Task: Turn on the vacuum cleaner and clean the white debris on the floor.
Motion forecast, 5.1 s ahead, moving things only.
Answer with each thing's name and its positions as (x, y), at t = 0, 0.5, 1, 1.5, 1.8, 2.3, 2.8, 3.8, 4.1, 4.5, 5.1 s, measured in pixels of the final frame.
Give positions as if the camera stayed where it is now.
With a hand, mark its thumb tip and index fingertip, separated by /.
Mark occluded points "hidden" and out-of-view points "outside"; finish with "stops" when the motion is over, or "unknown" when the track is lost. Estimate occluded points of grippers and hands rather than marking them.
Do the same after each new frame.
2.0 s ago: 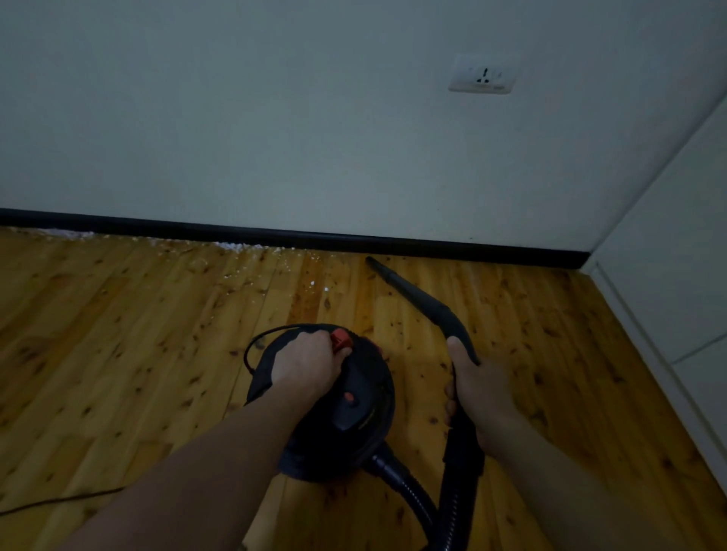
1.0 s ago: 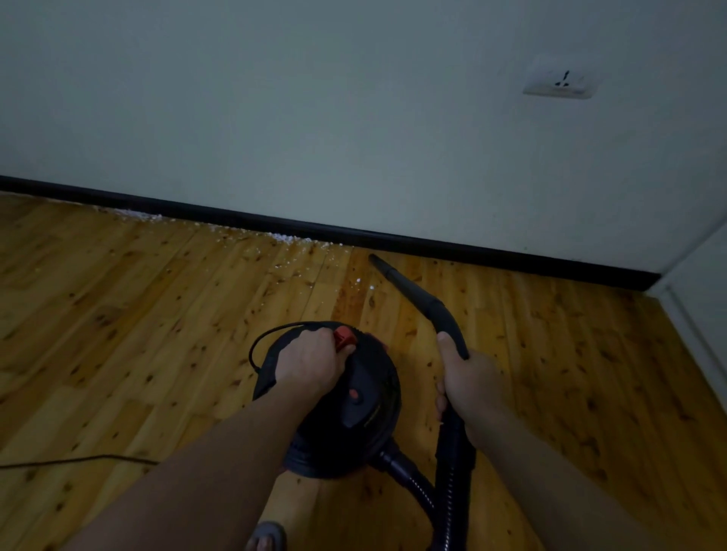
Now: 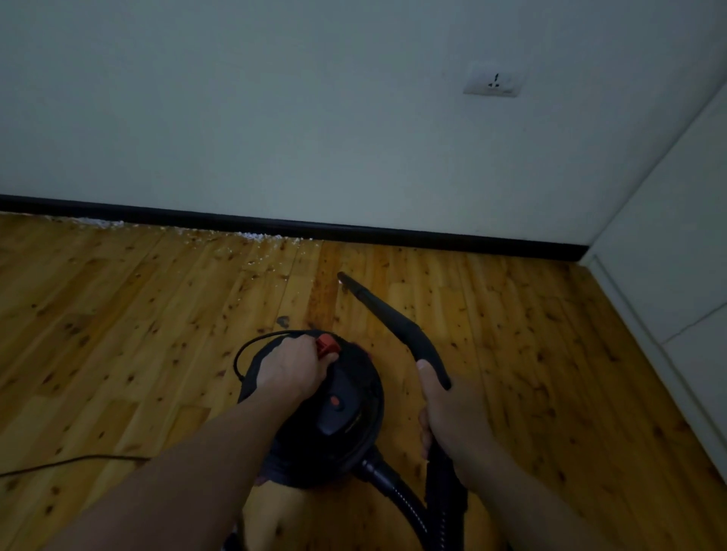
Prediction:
black canister vacuum cleaner: (312, 409) (263, 431) (239, 445) (212, 451) (199, 448) (206, 422) (206, 403) (207, 401) (208, 387) (215, 362) (215, 337)
black vacuum hose with crevice nozzle: (423, 349) (378, 369) (345, 400) (303, 398) (267, 392) (278, 356) (284, 331) (268, 316) (268, 302) (269, 283) (263, 266)
left hand: (334, 349)/(313, 358) (288, 365)/(265, 371) (267, 378)/(243, 388) (238, 381)/(212, 391) (222, 377)/(197, 388) (231, 355)/(206, 366) (228, 341)/(207, 350) (231, 338)/(212, 349) (233, 329)/(212, 338) (240, 307)/(221, 315) (244, 287)/(224, 293)
right hand: (420, 360)/(420, 407) (373, 380)/(371, 429) (343, 418)/(345, 477) (304, 418)/(305, 478) (267, 411)/(271, 465) (276, 371)/(280, 416) (284, 344)/(283, 385) (263, 322)/(266, 360) (267, 310)/(267, 350) (266, 289)/(266, 325) (258, 272)/(257, 304)

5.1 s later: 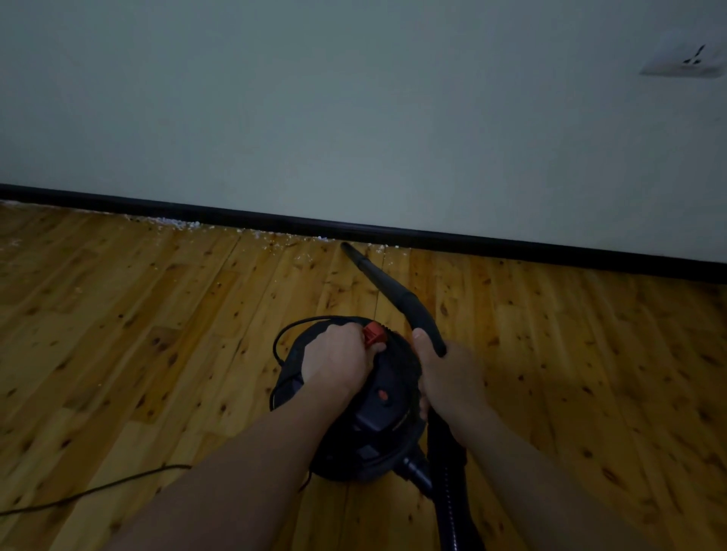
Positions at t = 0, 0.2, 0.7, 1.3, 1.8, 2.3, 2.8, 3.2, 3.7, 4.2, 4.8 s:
black canister vacuum cleaner: (351, 401) (350, 398) (352, 404) (361, 409) (368, 412) (372, 427) (370, 457) (365, 470) (346, 462) (298, 471) (246, 484)
black vacuum hose with crevice nozzle: (423, 320) (416, 314) (433, 324) (456, 332) (479, 335) (504, 348) (507, 384) (488, 401) (456, 370) (384, 374) (278, 395)
left hand: (382, 337)/(355, 342) (382, 334)/(355, 338) (389, 340)/(359, 349) (399, 345)/(368, 355) (405, 348)/(374, 358) (409, 361)/(378, 368) (406, 387)/(373, 390) (398, 397)/(365, 403) (374, 387)/(344, 398) (323, 392)/(295, 405) (268, 401)/(241, 418)
right hand: (418, 330)/(418, 372) (412, 324)/(411, 363) (430, 334)/(429, 377) (455, 341)/(458, 384) (474, 343)/(469, 393) (499, 356)/(495, 408) (507, 397)/(505, 454) (487, 415)/(490, 475) (451, 382)/(452, 442) (382, 388)/(388, 440) (282, 413)/(298, 463)

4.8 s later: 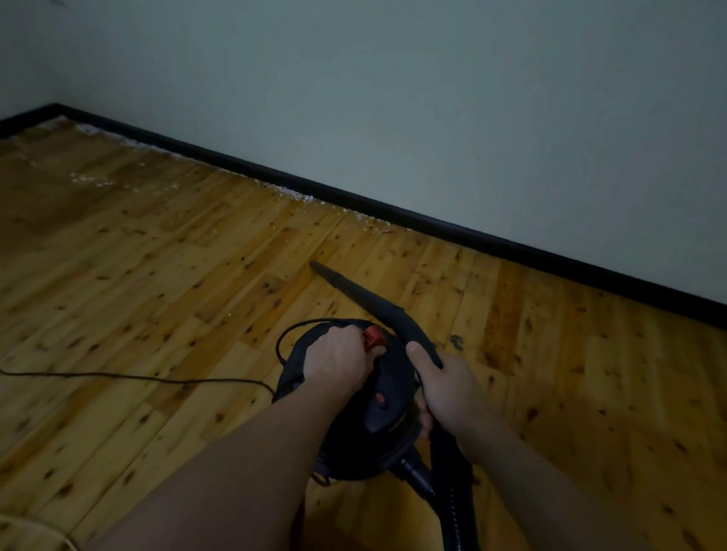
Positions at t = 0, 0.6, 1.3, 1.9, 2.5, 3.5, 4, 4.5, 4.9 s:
black canister vacuum cleaner: (352, 401) (330, 410) (332, 401) (338, 367) (305, 338) (259, 289) (249, 278) (266, 271) (284, 271)
black vacuum hose with crevice nozzle: (408, 329) (394, 324) (417, 310) (403, 288) (355, 253) (275, 209) (262, 201) (279, 198) (300, 197)
left hand: (381, 342)/(356, 349) (351, 346)/(328, 357) (358, 339)/(335, 347) (361, 309)/(343, 314) (331, 290)/(309, 296) (277, 244)/(260, 249) (267, 235)/(251, 242) (287, 231)/(272, 237) (307, 232)/(293, 235)
right hand: (410, 344)/(414, 387) (404, 329)/(418, 370) (427, 318)/(433, 356) (407, 295)/(409, 339) (358, 263)/(363, 300) (278, 216)/(286, 242) (265, 208)/(274, 232) (283, 204)/(291, 231) (303, 204)/(310, 231)

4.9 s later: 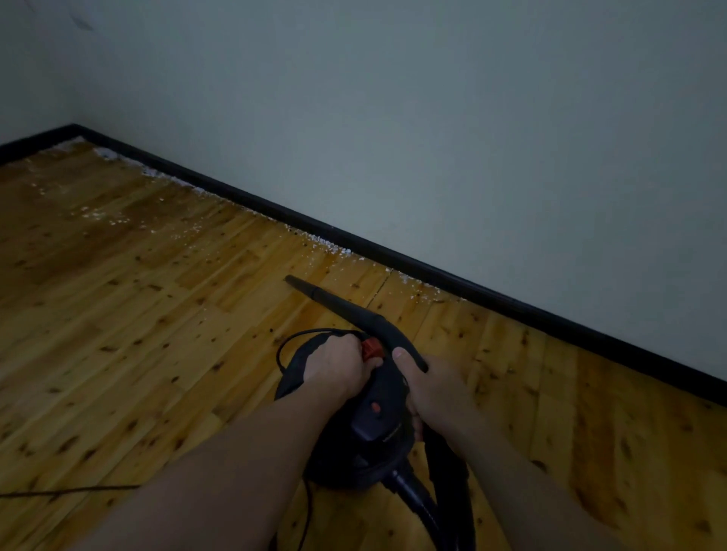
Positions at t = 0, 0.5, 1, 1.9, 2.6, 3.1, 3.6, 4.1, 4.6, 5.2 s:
black canister vacuum cleaner: (349, 411) (361, 414) (367, 429) (371, 420) (373, 425) (375, 429) (368, 437) (362, 437) stops
black vacuum hose with crevice nozzle: (391, 336) (415, 339) (437, 350) (438, 336) (465, 349) (479, 361) (464, 376) (450, 391) (459, 409) (455, 427)
left hand: (380, 355)/(359, 355) (391, 359)/(370, 357) (398, 370)/(376, 371) (407, 363)/(383, 367) (406, 368)/(382, 374) (408, 372)/(381, 380) (406, 387)/(381, 381) (411, 392)/(384, 388) stops
right hand: (396, 348)/(406, 391) (418, 351)/(425, 393) (441, 362)/(448, 408) (439, 347)/(435, 389) (468, 360)/(460, 402) (481, 370)/(475, 420) (466, 389)/(458, 439) (449, 395)/(447, 443) (460, 419)/(447, 468) (456, 443)/(445, 488)

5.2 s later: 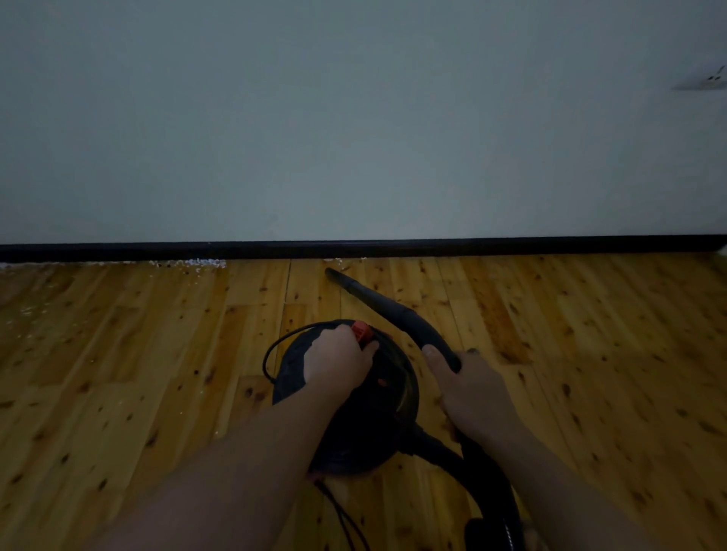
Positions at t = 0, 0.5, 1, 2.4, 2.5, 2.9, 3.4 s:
black canister vacuum cleaner: (346, 398) (346, 396) (349, 397) (387, 499) (395, 506) (410, 518) (409, 512)
black vacuum hose with crevice nozzle: (423, 333) (421, 322) (433, 320) (538, 474) (564, 494) (615, 530) (657, 507)
left hand: (375, 338)/(352, 347) (372, 328)/(351, 350) (372, 327)/(352, 351) (413, 406)/(387, 430) (421, 413)/(396, 438) (458, 435)/(428, 449) (455, 428)/(427, 444)
right hand: (429, 342)/(436, 379) (421, 329)/(428, 370) (433, 328)/(441, 368) (534, 495)/(531, 549) (562, 522)/outside outside (656, 532)/outside

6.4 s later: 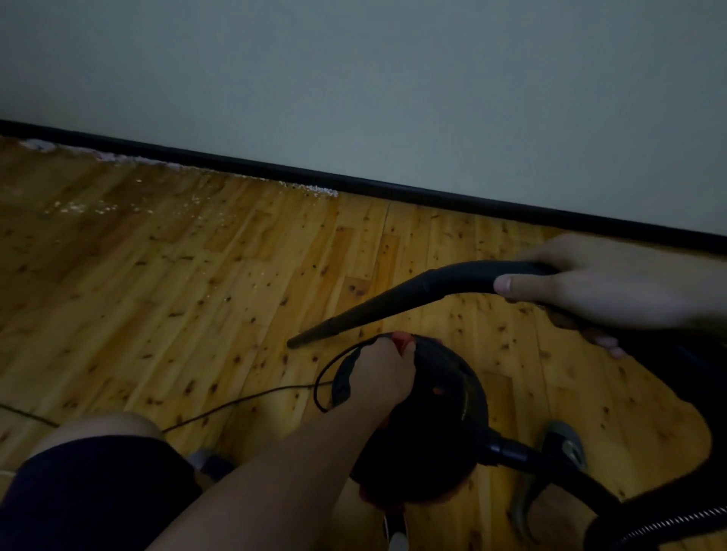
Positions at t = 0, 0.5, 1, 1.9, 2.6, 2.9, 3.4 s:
black canister vacuum cleaner: (410, 418) (344, 383) (307, 376) (334, 354) (305, 310) (294, 291) (273, 274)
black vacuum hose with crevice nozzle: hidden (394, 267) (328, 251) (399, 237) (375, 225) (354, 211) (324, 198)
left hand: (409, 338)/(398, 363) (350, 315)/(344, 340) (307, 312)/(301, 334) (336, 296)/(328, 319) (315, 257)/(301, 272) (303, 243)/(289, 256) (281, 230)/(266, 240)

